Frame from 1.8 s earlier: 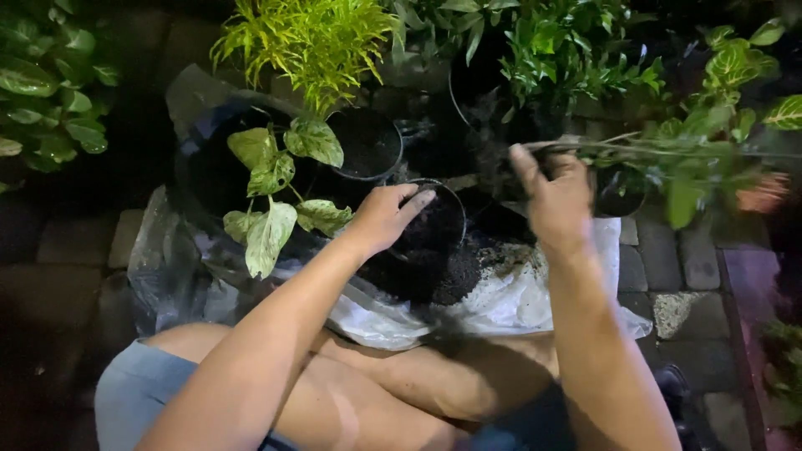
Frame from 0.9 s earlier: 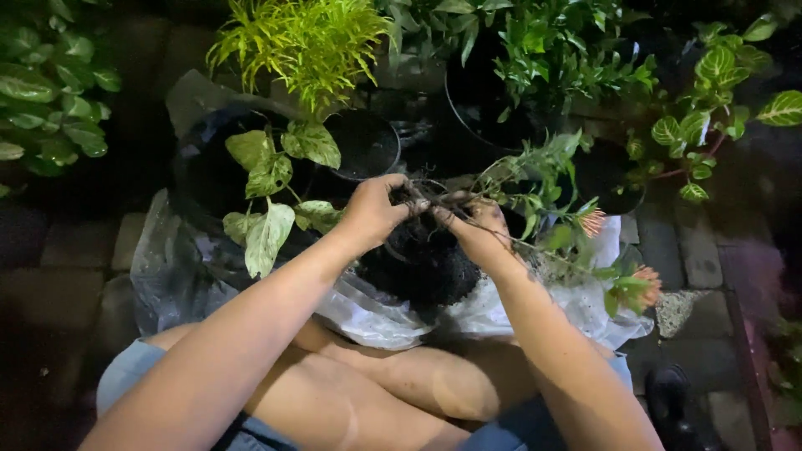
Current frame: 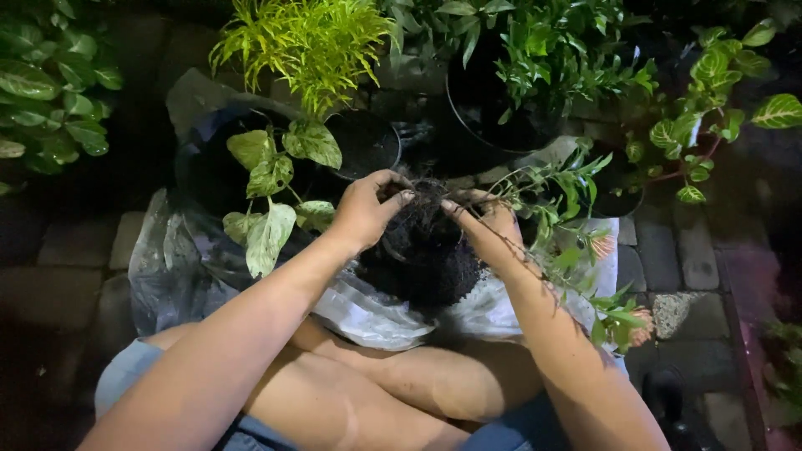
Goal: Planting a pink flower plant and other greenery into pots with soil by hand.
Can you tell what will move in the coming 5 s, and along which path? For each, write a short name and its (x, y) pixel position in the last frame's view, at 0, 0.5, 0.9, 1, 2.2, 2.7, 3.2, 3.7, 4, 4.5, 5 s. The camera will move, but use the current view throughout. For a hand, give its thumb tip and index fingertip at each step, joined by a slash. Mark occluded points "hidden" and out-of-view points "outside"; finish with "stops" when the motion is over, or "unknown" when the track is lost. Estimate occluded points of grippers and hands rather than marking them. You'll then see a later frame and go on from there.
pink flower plant: (551, 232) (634, 234) (568, 243) (556, 236) (540, 234) stops
small black plastic pot: (424, 232) (424, 232) (424, 232) (424, 232) (424, 227) (429, 223) (422, 216) (420, 211) (430, 219) (430, 218) (418, 210)
left hand: (413, 200)/(409, 189) (406, 203)/(407, 193) (425, 240)/(417, 213) (424, 239)/(415, 211) (387, 218)/(382, 206) (388, 219)/(385, 197) (377, 215)/(373, 193) (383, 213)/(379, 190) (389, 222)/(387, 196) (391, 193)/(387, 192) (394, 200)/(377, 194)
right hand: (439, 205)/(452, 199) (501, 211)/(507, 206) (588, 270)/(581, 277) (575, 282)/(583, 279) (462, 217)/(462, 236) (457, 205)/(457, 215) (467, 232)/(480, 226) (464, 210)/(467, 223) (466, 208)/(459, 222) (461, 209)/(455, 206) (445, 219)/(448, 200)

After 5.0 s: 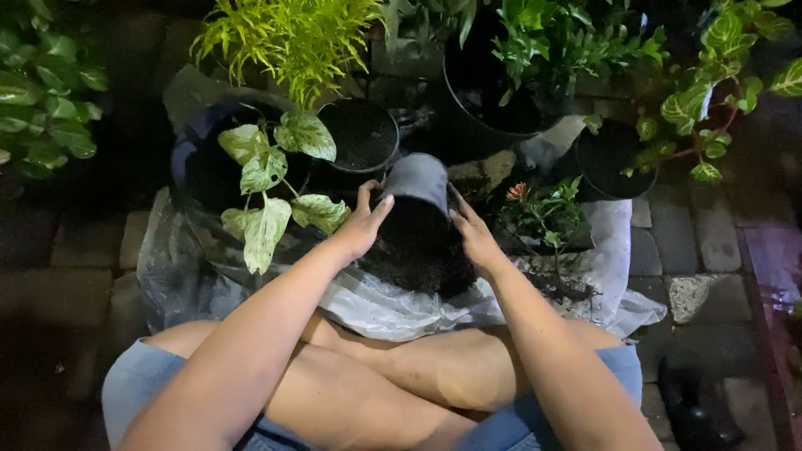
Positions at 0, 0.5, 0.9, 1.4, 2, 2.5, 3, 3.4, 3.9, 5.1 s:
small black plastic pot: (415, 197) (412, 197) (411, 213) (411, 221) (418, 216) (420, 212) (419, 209) (419, 211) (419, 212) (442, 159)
left hand: (391, 187)/(375, 182) (413, 204)/(382, 187) (415, 243)/(385, 177) (409, 261)/(387, 183) (423, 254)/(402, 183) (414, 254)/(397, 175) (410, 252)/(393, 174) (409, 257)/(399, 180) (406, 257)/(401, 179) (439, 231)/(408, 134)
right hand: (444, 206)/(448, 186) (445, 208)/(447, 194) (423, 227)/(449, 197) (416, 257)/(444, 197) (491, 197)/(467, 184) (487, 196)/(482, 174) (414, 262)/(446, 184) (415, 258)/(432, 192) (418, 249)/(436, 189) (454, 218)/(481, 170)

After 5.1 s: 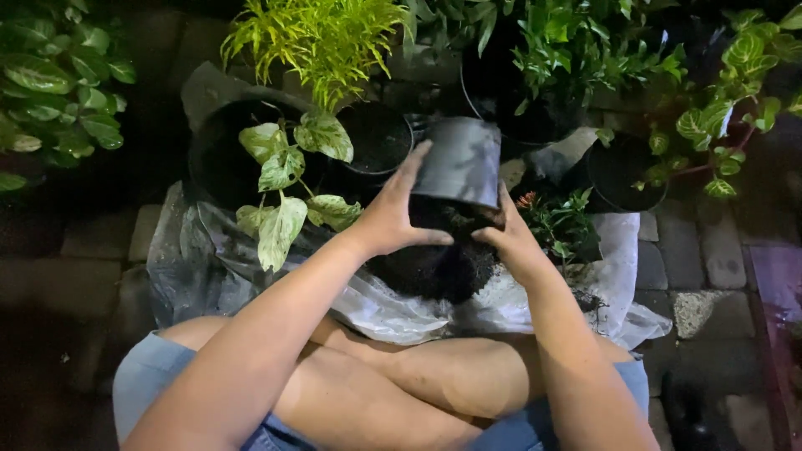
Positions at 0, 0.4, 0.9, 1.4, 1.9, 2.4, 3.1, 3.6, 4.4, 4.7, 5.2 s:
left hand: (453, 237)/(426, 140) (400, 213)/(408, 190) (439, 247)/(410, 206) (438, 247)/(404, 207) (435, 251)/(406, 205) (405, 270)/(401, 204) (407, 281)/(423, 211) (388, 247)/(384, 213) (393, 275)/(395, 230) (385, 272)/(391, 213) (379, 277)/(399, 228)
right hand: (467, 224)/(494, 177) (485, 203)/(496, 182) (491, 193)/(500, 150) (496, 167)/(508, 148) (501, 184)/(520, 184) (407, 276)/(426, 210) (456, 261)/(462, 233) (435, 280)/(430, 239) (441, 281)/(444, 240) (427, 269)/(432, 224) (417, 283)/(406, 241)

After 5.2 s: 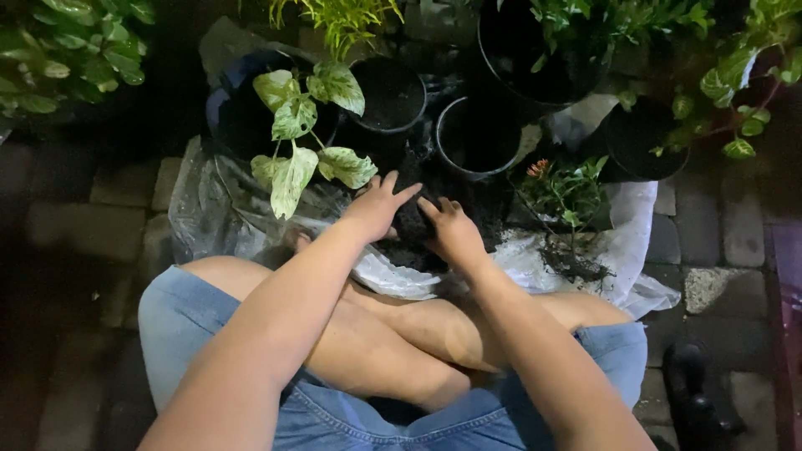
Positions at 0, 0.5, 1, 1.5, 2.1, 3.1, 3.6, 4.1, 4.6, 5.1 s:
small black plastic pot: (477, 138) (477, 138) (477, 138) (477, 138) (487, 135) (483, 107) (485, 111) (480, 132) (469, 139) (456, 140)
left hand: (393, 232)/(416, 185) (405, 200)/(405, 163) (399, 224)/(412, 187) (395, 183)/(400, 161) (453, 144)/(439, 136) (438, 118)/(429, 92) (441, 120)/(433, 96) (440, 137)/(432, 112) (442, 154)/(427, 119) (419, 170)/(404, 130)
right hand: (430, 242)/(422, 199) (456, 216)/(455, 192) (426, 237)/(447, 197) (428, 202)/(445, 173) (407, 203)/(423, 174) (424, 195)/(437, 181) (406, 184)/(419, 169) (413, 216)/(420, 196) (457, 211)/(480, 193) (492, 193)/(499, 183)

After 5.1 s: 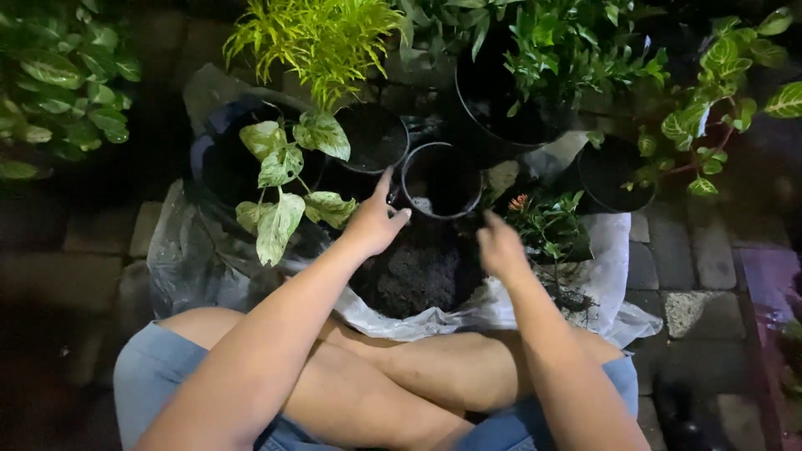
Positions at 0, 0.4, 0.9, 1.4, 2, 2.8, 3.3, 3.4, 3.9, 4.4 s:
left hand: (407, 214)/(391, 175) (421, 251)/(396, 220) (436, 269)/(418, 232) (426, 278)/(411, 242) (366, 303)/(366, 293) (346, 315)/(345, 317) (349, 315)/(347, 321) (349, 311)/(347, 316) (383, 237)/(364, 213) (390, 293)/(384, 227)
right hand: (478, 231)/(484, 219) (465, 200)/(472, 193) (469, 194)/(488, 175) (450, 201)/(472, 179) (428, 321)/(432, 313) (448, 326)/(439, 315) (438, 330)/(442, 329) (439, 327)/(443, 325) (422, 276)/(458, 245) (400, 299)/(404, 242)

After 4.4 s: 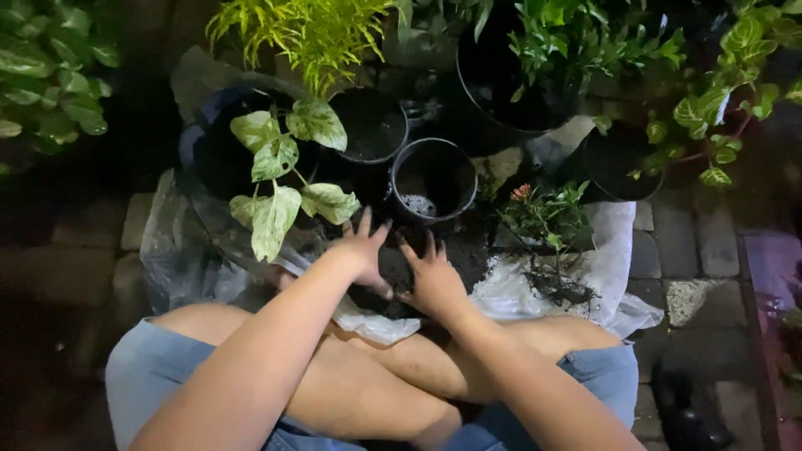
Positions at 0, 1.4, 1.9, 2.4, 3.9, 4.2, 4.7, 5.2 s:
left hand: (391, 289)/(384, 220) (439, 169)/(442, 133) (432, 160)/(432, 128) (420, 167)/(416, 139) (386, 289)/(358, 222) (388, 281)/(381, 244) (417, 277)/(415, 243) (428, 257)/(434, 232)
right hand: (400, 294)/(404, 236) (451, 169)/(471, 141) (449, 166)/(466, 139) (462, 161)/(472, 137) (423, 280)/(462, 245) (402, 287)/(428, 246) (435, 276)/(438, 250) (454, 252)/(451, 231)

